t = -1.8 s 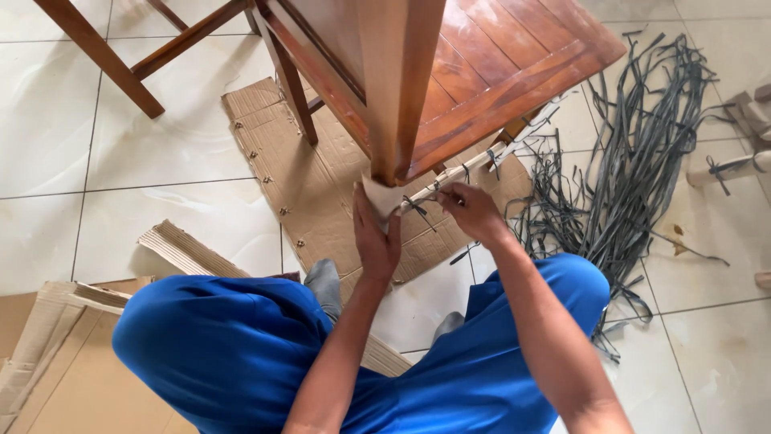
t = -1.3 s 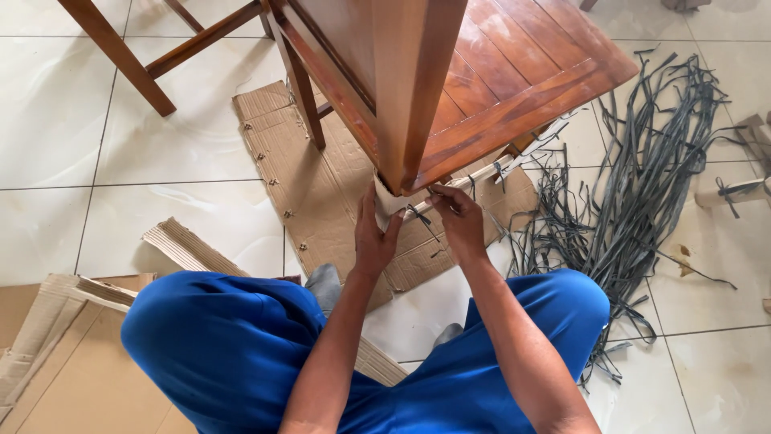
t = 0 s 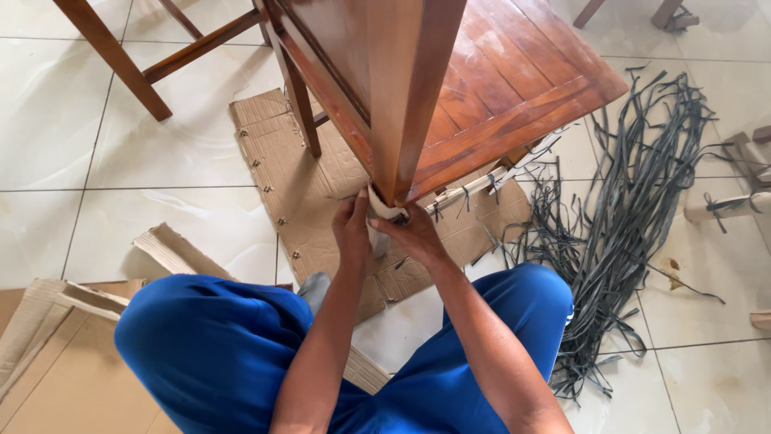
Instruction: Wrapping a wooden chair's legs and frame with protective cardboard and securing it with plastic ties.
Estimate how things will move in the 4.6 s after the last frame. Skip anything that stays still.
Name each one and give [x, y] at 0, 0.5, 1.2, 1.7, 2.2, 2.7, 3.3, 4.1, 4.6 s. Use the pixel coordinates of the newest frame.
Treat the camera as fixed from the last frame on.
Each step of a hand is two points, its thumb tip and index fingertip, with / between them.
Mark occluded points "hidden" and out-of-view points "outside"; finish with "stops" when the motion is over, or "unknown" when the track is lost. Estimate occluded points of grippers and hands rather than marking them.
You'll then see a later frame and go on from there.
dark plastic tie: [398, 221] [344, 213] [357, 225] [362, 226] [372, 228] [389, 221] [388, 229] [386, 228] [378, 237]
left hand: [364, 191]/[367, 202] [361, 211]/[365, 210] [374, 221]/[375, 221] [378, 222]/[374, 218] [383, 222]/[378, 224] [392, 219]/[383, 228] [388, 229]/[384, 230] [385, 239]/[384, 236] [383, 241]/[387, 237]
right hand: [372, 222]/[383, 208] [373, 223]/[383, 204] [402, 227]/[399, 205] [396, 217]/[400, 217] [402, 219]/[398, 218] [415, 217]/[417, 218] [392, 238]/[387, 236] [398, 232]/[390, 230] [378, 222]/[384, 229]

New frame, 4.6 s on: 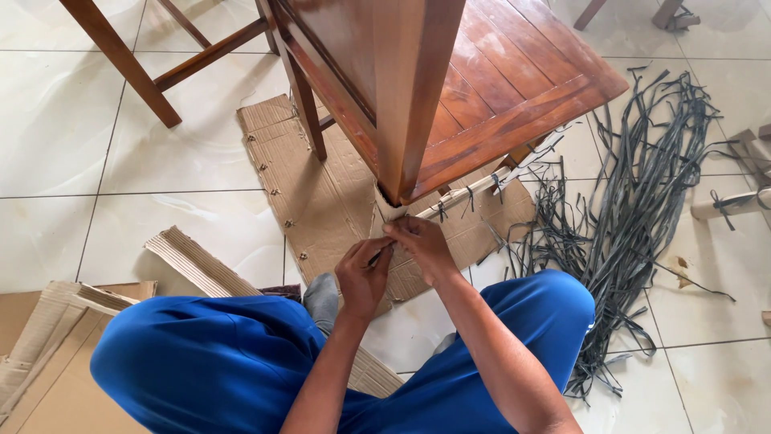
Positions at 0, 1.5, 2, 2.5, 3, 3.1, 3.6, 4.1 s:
dark plastic tie: [385, 242] [384, 227] [390, 221] [384, 228] [387, 222] [388, 220] [387, 220] [387, 230]
left hand: [390, 246]/[394, 242] [360, 221]/[377, 227] [381, 222]/[383, 223] [384, 236]/[383, 226] [377, 225]/[377, 227] [375, 221]/[375, 224] [369, 217]/[370, 219] [384, 235]/[388, 236]
right hand: [386, 227]/[391, 234] [388, 233]/[385, 233] [395, 229]/[397, 226] [392, 234]/[384, 231] [404, 230]/[398, 226] [406, 230]/[398, 224] [410, 236]/[399, 230] [398, 236]/[388, 224]

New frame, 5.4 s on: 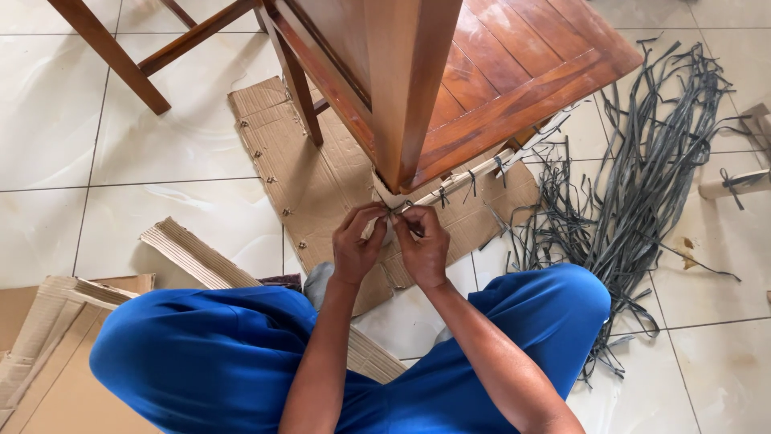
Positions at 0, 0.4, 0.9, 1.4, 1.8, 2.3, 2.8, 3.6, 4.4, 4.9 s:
left hand: [384, 216]/[386, 213] [381, 215]/[385, 212] [377, 214]/[384, 210] [384, 217]/[383, 211] [383, 213]/[382, 213] [378, 204]/[377, 208] [376, 199]/[376, 205] [394, 219]/[373, 217] [448, 277]/[444, 280] [444, 278]/[440, 280]
right hand: [397, 219]/[404, 215] [394, 219]/[388, 212] [389, 220]/[385, 214] [388, 222]/[386, 215] [390, 221]/[388, 215] [397, 228]/[399, 223] [399, 236]/[398, 237] [412, 255]/[413, 251] [502, 254]/[509, 251] [506, 258]/[508, 251]

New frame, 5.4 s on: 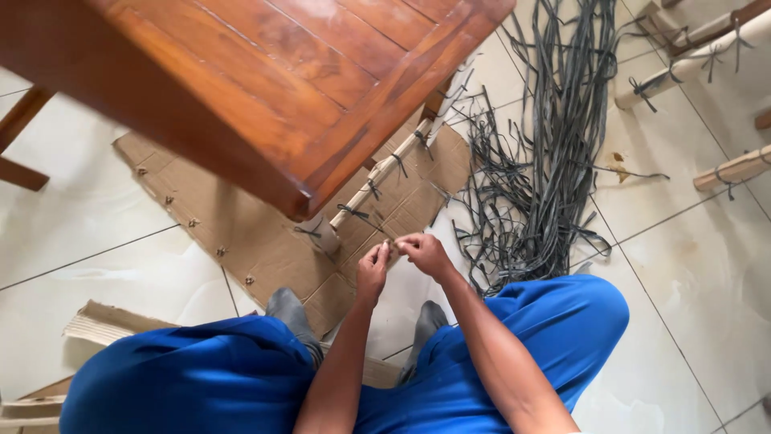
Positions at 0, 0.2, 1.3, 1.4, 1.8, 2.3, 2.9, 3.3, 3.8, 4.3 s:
dark plastic tie: [388, 239] [376, 242] [351, 207] [350, 206] [332, 218] [328, 251] [326, 251] [326, 248] [329, 251] [334, 260]
left hand: [387, 247]/[392, 249] [383, 252]/[385, 252] [293, 217]/[300, 197] [296, 213]/[301, 201] [292, 223]/[289, 225] [307, 236]/[317, 242] [315, 250]/[316, 261] [324, 246]/[329, 253] [328, 251]/[331, 255] [339, 252]/[338, 253]
right hand: [401, 247]/[398, 242] [391, 263]/[393, 256] [348, 201]/[347, 203] [348, 201]/[348, 203] [348, 207]/[353, 211] [345, 227]/[345, 230] [345, 234]/[343, 239] [335, 256]/[328, 257] [337, 267]/[334, 267] [342, 256]/[341, 261]

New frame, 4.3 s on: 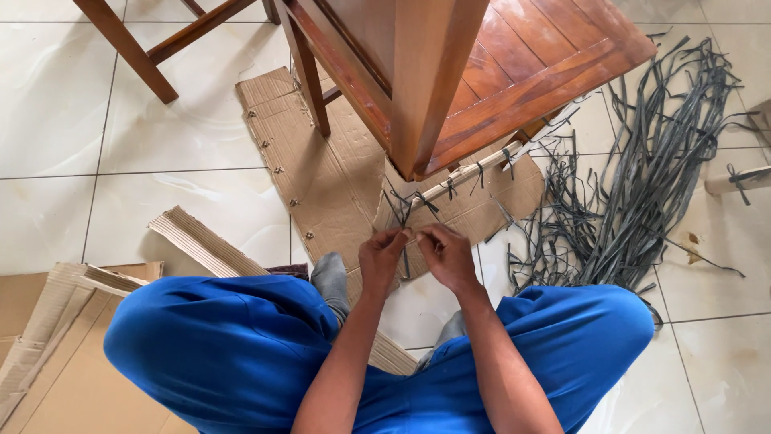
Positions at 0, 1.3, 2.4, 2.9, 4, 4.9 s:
dark plastic tie: [405, 239] [393, 219] [393, 221] [393, 208] [398, 210] [399, 221]
left hand: [409, 233]/[406, 235] [380, 213]/[379, 213] [389, 229]/[389, 223] [376, 212]/[374, 210] [374, 224]/[390, 212] [400, 230]/[401, 224]
right hand: [417, 236]/[415, 240] [404, 225]/[400, 220] [402, 228]/[396, 222] [420, 218]/[412, 212] [418, 223]/[404, 213] [402, 237]/[396, 239]

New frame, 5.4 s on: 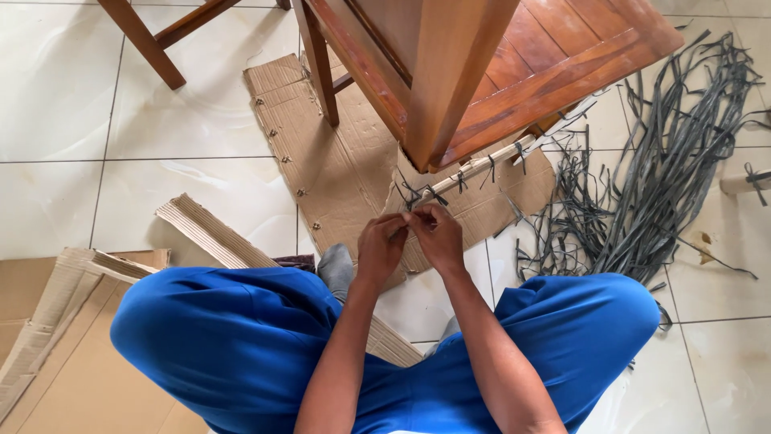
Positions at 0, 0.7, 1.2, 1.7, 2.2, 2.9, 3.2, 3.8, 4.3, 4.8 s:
left hand: [406, 231]/[412, 225] [397, 236]/[401, 229] [382, 200]/[396, 210] [402, 206]/[403, 211] [400, 207]/[401, 214] [401, 219]/[402, 214] [403, 219]/[402, 216] [402, 223]/[401, 222] [402, 222]/[401, 220] [435, 250]/[434, 250]
right hand: [404, 217]/[414, 215] [409, 220]/[404, 214] [411, 218]/[405, 212] [413, 214]/[415, 209] [411, 218]/[405, 212] [411, 218]/[407, 212] [416, 215]/[417, 223] [426, 203]/[421, 213] [435, 205]/[424, 206] [479, 211]/[467, 206]

